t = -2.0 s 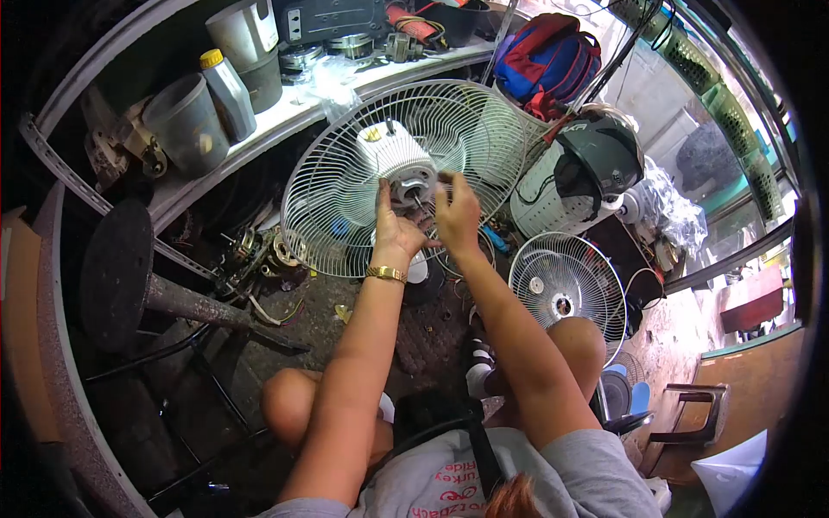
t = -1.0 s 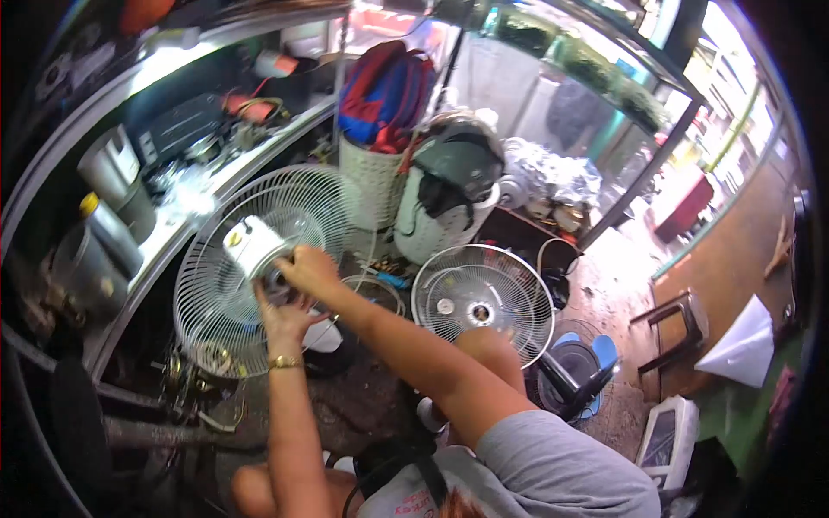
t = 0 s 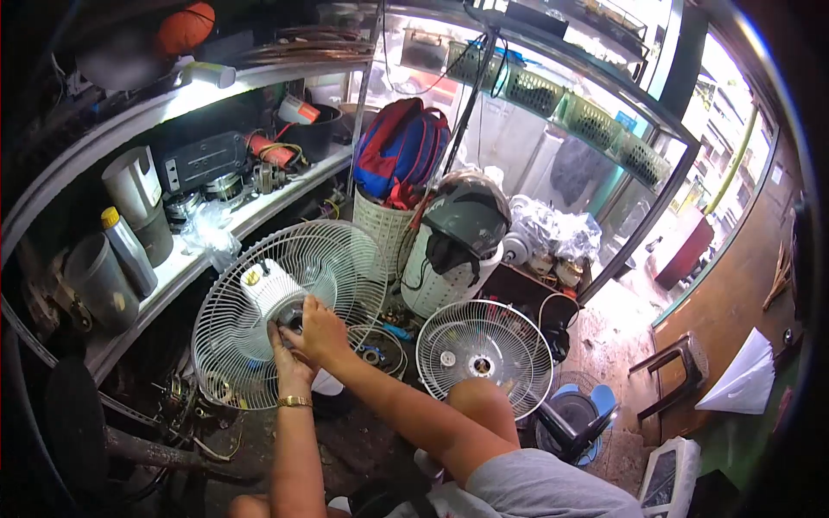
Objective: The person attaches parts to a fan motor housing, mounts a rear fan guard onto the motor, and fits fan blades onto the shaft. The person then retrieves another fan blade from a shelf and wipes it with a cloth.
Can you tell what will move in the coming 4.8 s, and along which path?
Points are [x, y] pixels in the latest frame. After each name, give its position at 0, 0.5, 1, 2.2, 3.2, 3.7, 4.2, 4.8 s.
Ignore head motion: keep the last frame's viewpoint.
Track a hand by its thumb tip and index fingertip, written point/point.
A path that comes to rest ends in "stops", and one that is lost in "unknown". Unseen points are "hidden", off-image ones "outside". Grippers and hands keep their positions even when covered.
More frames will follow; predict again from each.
white fan motor on stand: [272, 290] [272, 290] [272, 290] [272, 290] [272, 290] [272, 290] [272, 290] [250, 300]
grey guard lock ring: [291, 319] [295, 325] [294, 321] [294, 329] [295, 322] [299, 324] [302, 322] [271, 321]
left hand: [268, 320]/[291, 314] [268, 323]/[300, 314] [269, 325]/[304, 322] [271, 336]/[297, 332] [224, 324]/[219, 314] [230, 329]/[226, 325] [238, 329]/[238, 325] [210, 340]/[207, 321]
right hand: [285, 325]/[310, 301] [299, 304]/[300, 322] [297, 311]/[310, 321] [289, 322]/[300, 319] [300, 318]/[311, 321] [303, 311]/[311, 316] [308, 307]/[311, 321] [279, 304]/[284, 326]

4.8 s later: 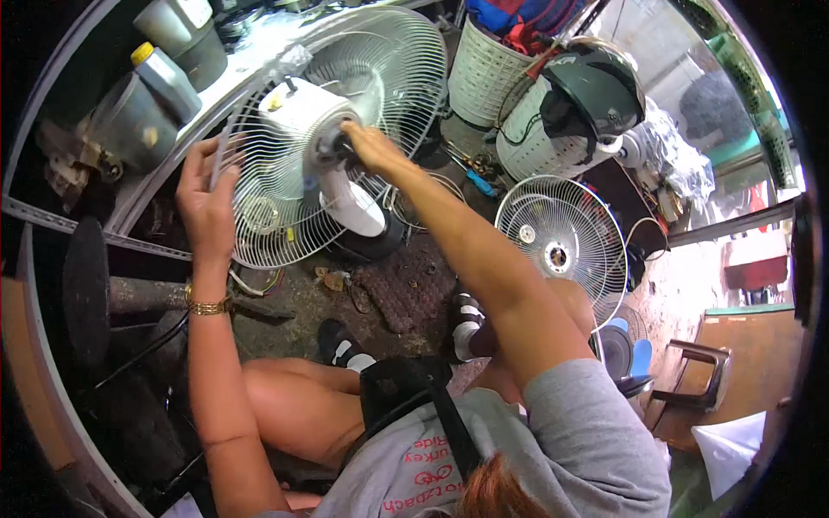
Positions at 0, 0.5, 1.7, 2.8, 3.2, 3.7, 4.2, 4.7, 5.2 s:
dark blue blade cap: hidden hidden [399, 283] [562, 222] [554, 221] [646, 206] hidden hidden hidden
blue three-blade propeller: [627, 347] [627, 347] [627, 347] [627, 347] [627, 347] [627, 347] [630, 345] [625, 340] [683, 307]
left hand: [232, 165]/[232, 140] [212, 136]/[229, 127] [400, 299]/[399, 273] [566, 208]/[562, 210] [544, 204]/[553, 219] [552, 201]/[550, 211] [454, 234]/[451, 238] [415, 232]/[414, 234] [443, 208]/[445, 208]
right hand: [347, 122]/[350, 151] [346, 125]/[353, 149] [423, 278]/[417, 274] [577, 217]/[579, 213] [555, 230]/[558, 213] [638, 201]/[651, 206] [630, 329]/[629, 329] [617, 330]/[624, 328] [712, 307]/[711, 300]

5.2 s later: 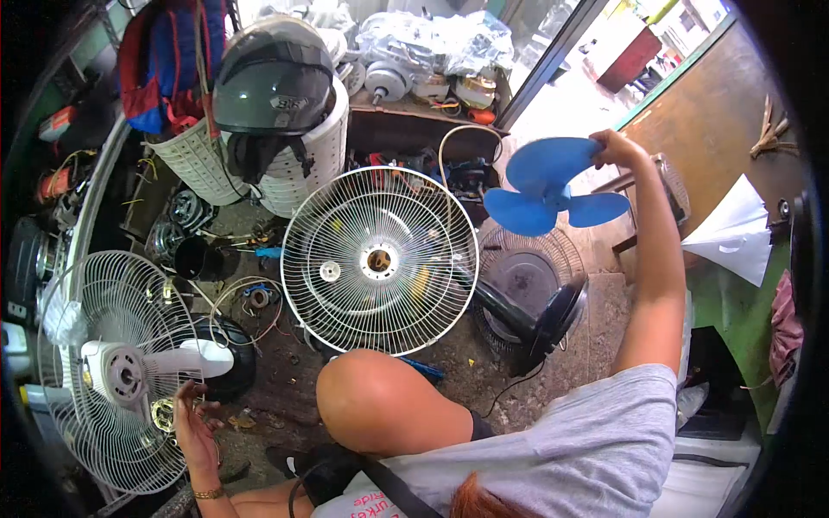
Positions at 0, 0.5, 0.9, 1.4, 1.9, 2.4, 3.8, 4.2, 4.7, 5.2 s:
white fan motor on stand: [110, 370] [110, 370] [110, 370] [110, 370] [110, 370] [103, 380] [86, 391] [83, 405] stops
blue three-blade propeller: [554, 197] [536, 151] [159, 321] [119, 326] [151, 364] [148, 382] [125, 381] stops
white blade cap: [329, 271] [329, 271] [329, 271] [329, 271] [329, 271] [329, 271] [329, 271] [329, 271] [326, 268] [165, 266]
left hand: [176, 400]/[190, 383] [161, 437]/[165, 410] [187, 433]/[135, 386] [183, 450]/[164, 439] unknown
right hand: [595, 162]/[588, 155] [580, 21]/[563, 2] [189, 50]/[171, 30] [200, 294]/[192, 260] [179, 365]/[161, 346] [158, 387]/[152, 364] [141, 400]/[127, 370] [116, 320]/[113, 266] [331, 289]/[314, 279] [148, 307]/[147, 281]

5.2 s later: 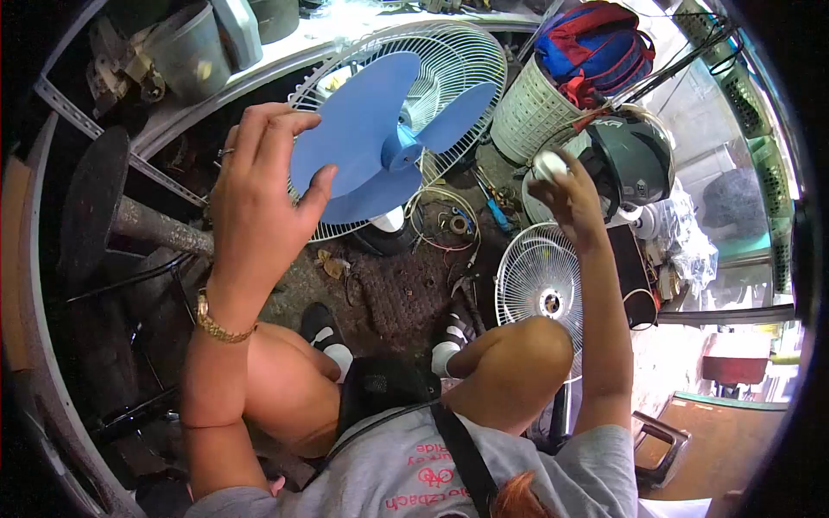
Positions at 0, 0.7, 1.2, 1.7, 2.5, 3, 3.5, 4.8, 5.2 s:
blue three-blade propeller: [402, 149] [402, 149] [402, 149] [402, 149] [402, 149] [402, 149] [402, 149] [560, 224] [548, 239]
white blade cap: [549, 166] [425, 169] [410, 161] [409, 163] [410, 160] [411, 162] [440, 180] hidden hidden
left hand: [325, 168]/[315, 122] [303, 144]/[289, 106] [305, 142]/[302, 116] [308, 142]/[302, 120] [310, 144]/[303, 120] [310, 143]/[304, 121] [304, 132]/[298, 121] [424, 191]/[428, 126] [503, 279]/[524, 231]
right hand: [555, 177]/[549, 159] [438, 170]/[425, 173] [407, 166]/[418, 165] [405, 167]/[416, 167] [401, 166]/[423, 151] [399, 167]/[424, 154] [455, 186]/[448, 169] [561, 247]/[504, 230] [569, 256]/[508, 243]

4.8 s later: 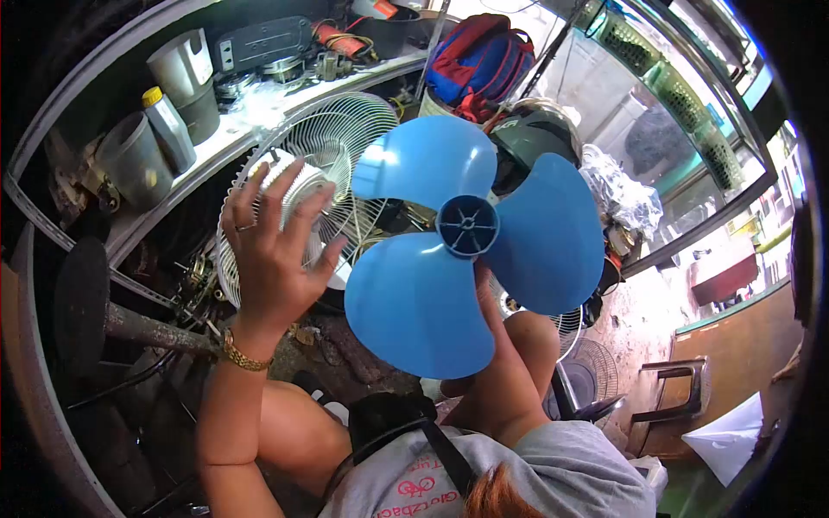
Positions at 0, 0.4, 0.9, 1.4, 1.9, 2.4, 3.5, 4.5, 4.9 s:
blue three-blade propeller: [468, 227] [460, 242] [540, 186] [529, 186] [524, 188] [510, 200] [515, 193] [555, 296] [519, 288]
white blade cap: hidden hidden [546, 228] [533, 226] [528, 229] [518, 239] [536, 211] hidden hidden
left hand: [338, 235]/[325, 189] [421, 281]/[421, 239] [333, 232]/[344, 231] [328, 217]/[335, 220] [327, 219]/[337, 219] [328, 215]/[335, 218] [354, 233]/[365, 238] [380, 268]/[383, 263] [395, 297]/[396, 282]
right hand: [474, 244]/[425, 249] [481, 248]/[429, 257] [571, 213]/[536, 197] [545, 209]/[523, 201] [532, 215]/[515, 206] [526, 219]/[498, 215] [515, 215]/[547, 186] [558, 307]/[564, 292] [546, 211]/[543, 209]

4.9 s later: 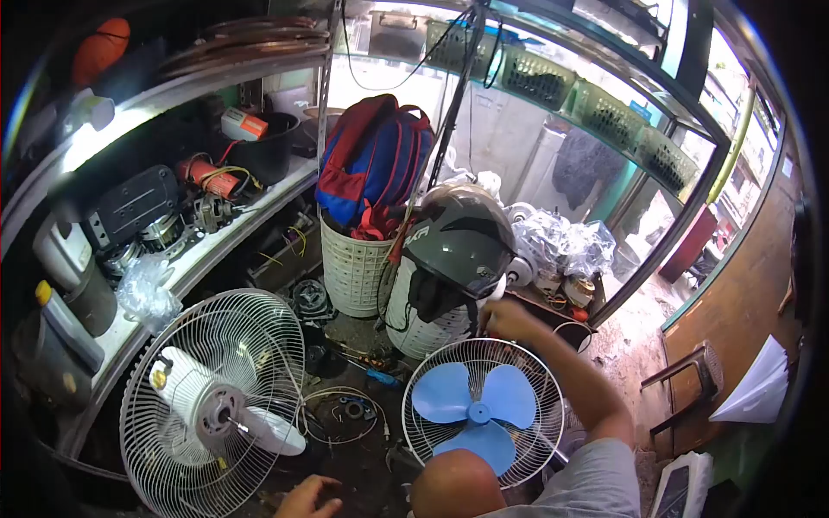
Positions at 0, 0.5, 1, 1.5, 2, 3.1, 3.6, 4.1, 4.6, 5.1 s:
left hand: [337, 502]/[334, 484] [315, 456]/[315, 443] [288, 472]/[286, 458] [317, 481]/[322, 465] outside/[341, 509] unknown
right hand: [489, 326]/[485, 324] [556, 43]/[544, 52] [538, 38]/[527, 39] [536, 62]/[536, 58] [372, 234]/[374, 224] [401, 403]/[400, 380] [452, 349]/[469, 284] [243, 68]/[245, 1] unknown

